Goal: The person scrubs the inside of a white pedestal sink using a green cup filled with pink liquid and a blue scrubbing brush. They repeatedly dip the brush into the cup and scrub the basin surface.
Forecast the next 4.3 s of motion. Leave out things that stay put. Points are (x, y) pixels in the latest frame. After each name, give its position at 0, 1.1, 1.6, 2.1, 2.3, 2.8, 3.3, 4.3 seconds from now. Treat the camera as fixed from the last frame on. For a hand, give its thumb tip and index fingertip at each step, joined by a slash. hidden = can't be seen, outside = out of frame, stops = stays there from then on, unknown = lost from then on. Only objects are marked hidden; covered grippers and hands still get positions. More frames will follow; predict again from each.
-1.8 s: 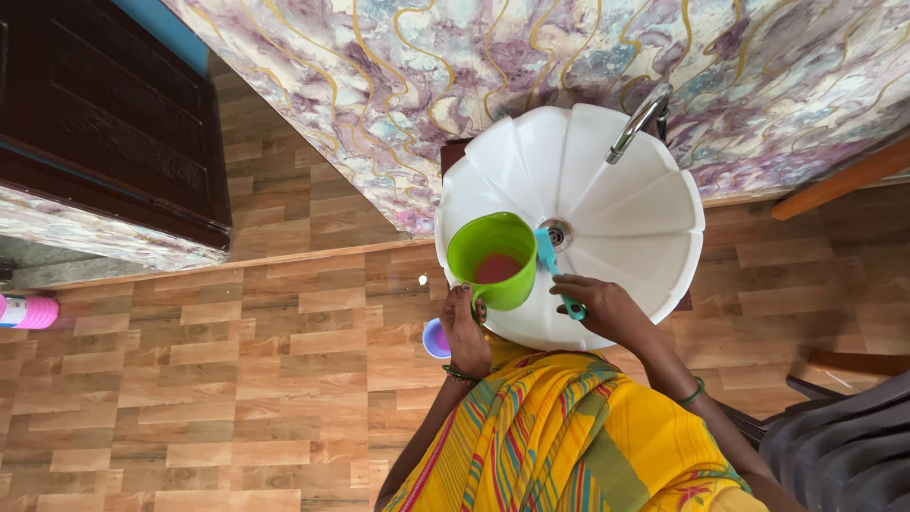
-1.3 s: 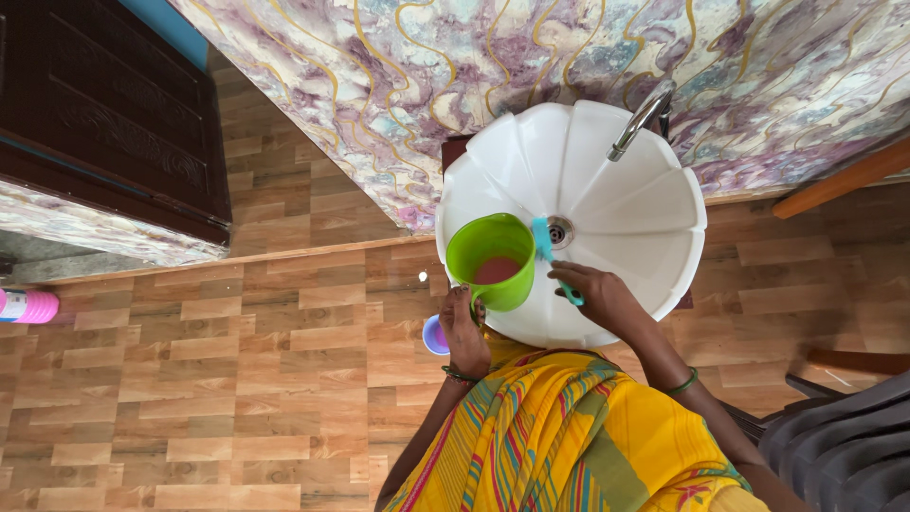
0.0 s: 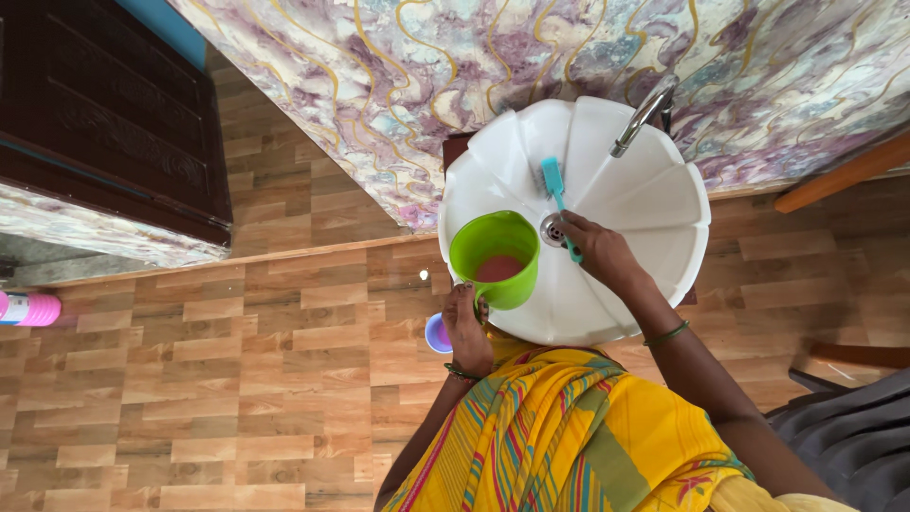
green plastic mug: (495, 260) (503, 263) (508, 265) (516, 263) stops
teal scrubbing brush: (560, 206) (580, 211) (603, 203) (620, 208) (597, 240) (601, 245) (601, 255) (619, 271)
left hand: (467, 284)/(478, 296) (476, 286)/(482, 296) (480, 287)/(490, 300) (486, 285)/(493, 298) stops
right hand: (575, 244)/(558, 220) (592, 254)/(577, 233) (605, 245)/(596, 225) (621, 251)/(609, 233) (604, 280)/(590, 262) (613, 287)/(598, 267) (614, 298)/(597, 276) (624, 305)/(614, 288)

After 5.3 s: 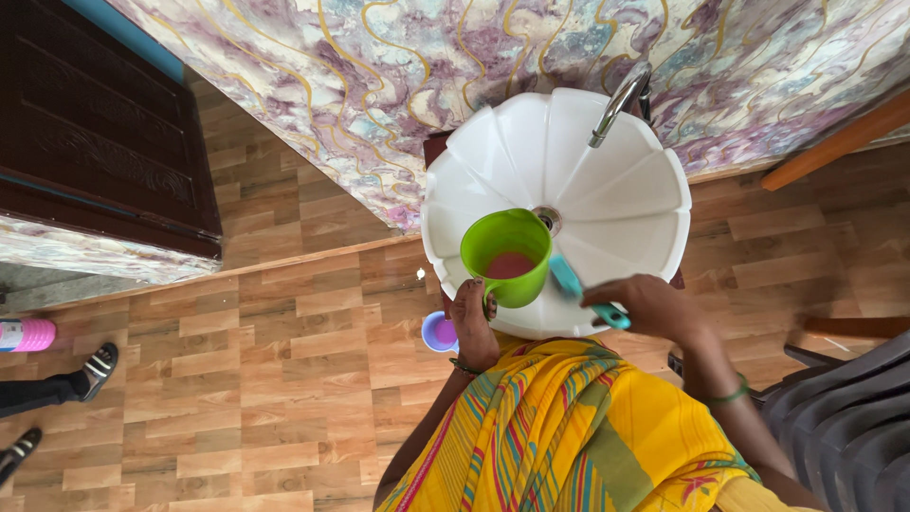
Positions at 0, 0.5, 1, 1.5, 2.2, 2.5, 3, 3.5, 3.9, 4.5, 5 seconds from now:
green plastic mug: (506, 259) (507, 259) (506, 260) (500, 259) (493, 261) (496, 259) (492, 257) (488, 260) (492, 259) (494, 261) (499, 260)
teal scrubbing brush: (584, 293) (579, 287) (572, 279) (566, 266) (561, 290) (553, 270) (550, 264) (545, 272) (552, 274) (567, 280) (569, 285)
right hand: (601, 323)/(584, 302) (586, 320)/(576, 300) (573, 308)/(565, 289) (571, 295)/(563, 276) (575, 312)/(563, 293) (558, 303)/(550, 286) (554, 299)/(547, 277) (551, 299)/(542, 276) (556, 312)/(549, 289) (575, 319)/(563, 296) (577, 325)/(564, 300)

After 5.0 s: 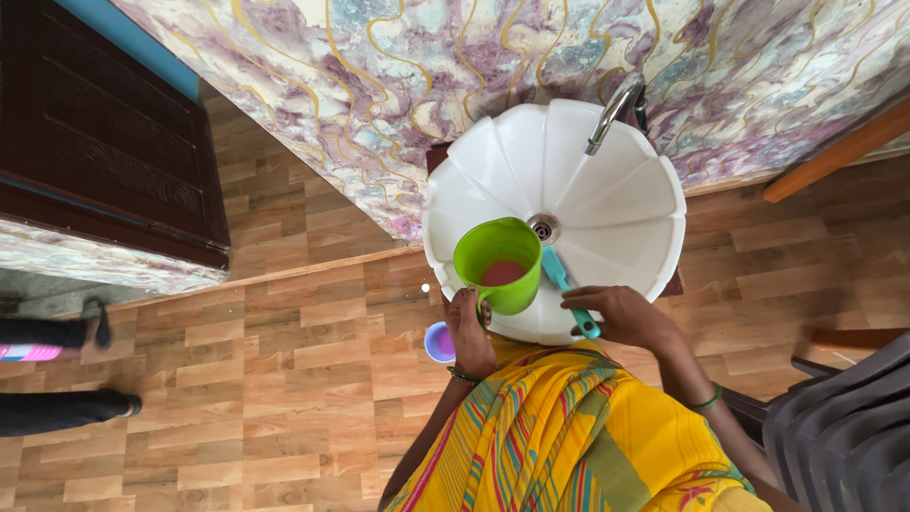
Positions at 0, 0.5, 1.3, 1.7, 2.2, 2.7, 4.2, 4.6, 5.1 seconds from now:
teal scrubbing brush: (567, 290) (567, 288) (575, 293) (590, 308) (584, 304) (584, 305) (570, 304) (569, 289) (572, 278)
right hand: (576, 329)/(563, 305) (576, 325)/(564, 297) (582, 324)/(573, 302) (606, 341)/(587, 315) (603, 332)/(582, 311) (597, 334)/(583, 311) (577, 337)/(565, 314) (569, 326)/(559, 303) (575, 317)/(567, 295)

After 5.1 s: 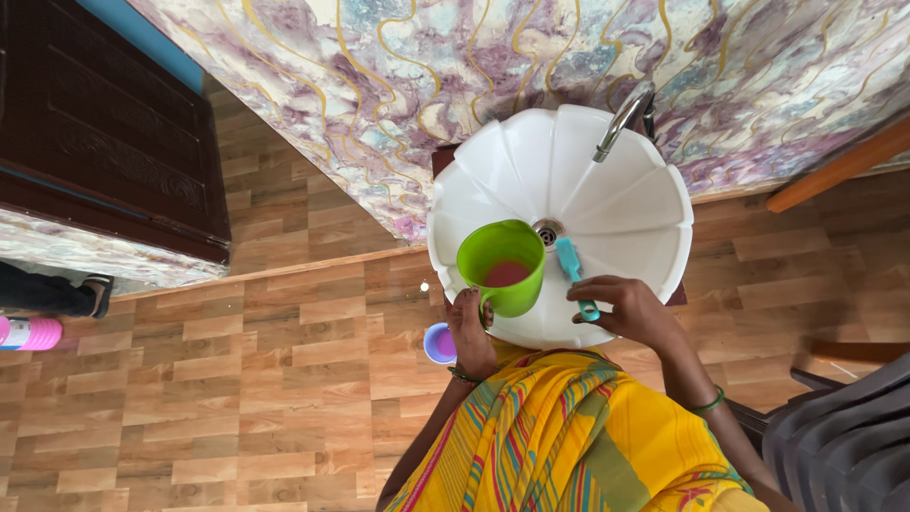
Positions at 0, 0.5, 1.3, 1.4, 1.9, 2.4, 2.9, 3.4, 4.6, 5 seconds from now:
green plastic mug: (500, 269) (498, 267) (497, 268) (499, 267) (498, 267) (497, 264) (493, 261) (489, 252) (472, 256) (474, 255)
teal scrubbing brush: (576, 279) (572, 283) (603, 303) (598, 309) (575, 307) (567, 306) (565, 299) (559, 290) (531, 292) (528, 294)
left hand: (473, 289)/(480, 302) (471, 289)/(479, 300) (471, 290)/(480, 301) (472, 289)/(482, 302) (470, 288)/(481, 300) (469, 287)/(478, 298) (466, 283)/(475, 296) (460, 273)/(468, 285) (443, 276)/(454, 282) (445, 276)/(455, 287)
right hand: (578, 317)/(570, 295) (589, 321)/(573, 302) (618, 333)/(602, 310) (617, 337)/(600, 315) (593, 331)/(577, 308) (580, 334)/(567, 309) (570, 317)/(558, 299) (561, 306)/(555, 290) (544, 314)/(536, 292) (538, 318)/(531, 297)

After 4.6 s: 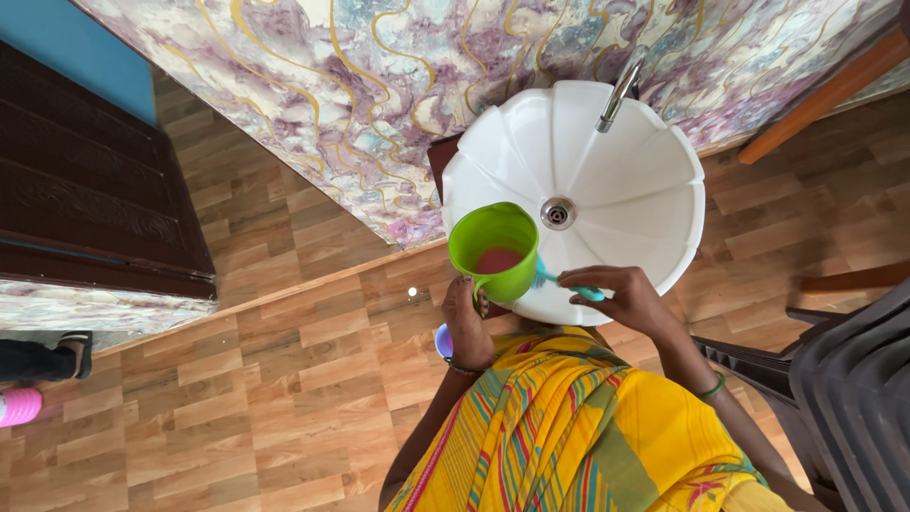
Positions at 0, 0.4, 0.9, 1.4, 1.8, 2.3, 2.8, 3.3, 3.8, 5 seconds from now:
green plastic mug: (493, 253) (496, 252) (495, 248) (497, 247) (495, 246) (497, 247) (498, 248) (503, 247) (504, 248) (512, 247)
teal scrubbing brush: (559, 280) (556, 283) (557, 277) (560, 264) (566, 289) (561, 288) (567, 282) (581, 274) (594, 286) (598, 268)
right hand: (575, 300)/(564, 280) (570, 305)/(560, 285) (563, 303)/(553, 284) (561, 304)/(549, 285) (579, 321)/(563, 300) (576, 311)/(563, 289) (578, 311)/(566, 292) (576, 312)/(564, 291) (595, 319)/(576, 301) (618, 305)/(591, 299)

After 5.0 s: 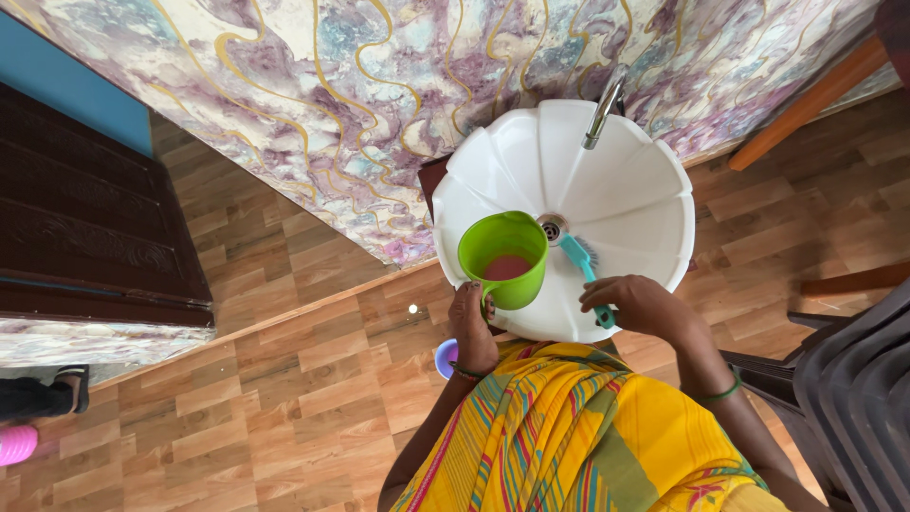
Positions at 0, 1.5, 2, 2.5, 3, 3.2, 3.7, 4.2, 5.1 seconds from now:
green plastic mug: (503, 260) (507, 261) (506, 261) (502, 260) (500, 262) (496, 262) (492, 260) (484, 260) (484, 261)
teal scrubbing brush: (590, 277) (599, 251) (581, 279) (579, 278) (577, 274) (580, 295) (568, 298) (560, 292) (544, 277)
right hand: (612, 313)/(585, 309) (614, 285)/(592, 273) (595, 307)/(578, 293) (592, 308)/(572, 293) (593, 307)/(563, 294) (589, 319)/(575, 301) (584, 317)/(568, 298) (576, 308)/(565, 290) (558, 290)/(547, 275)

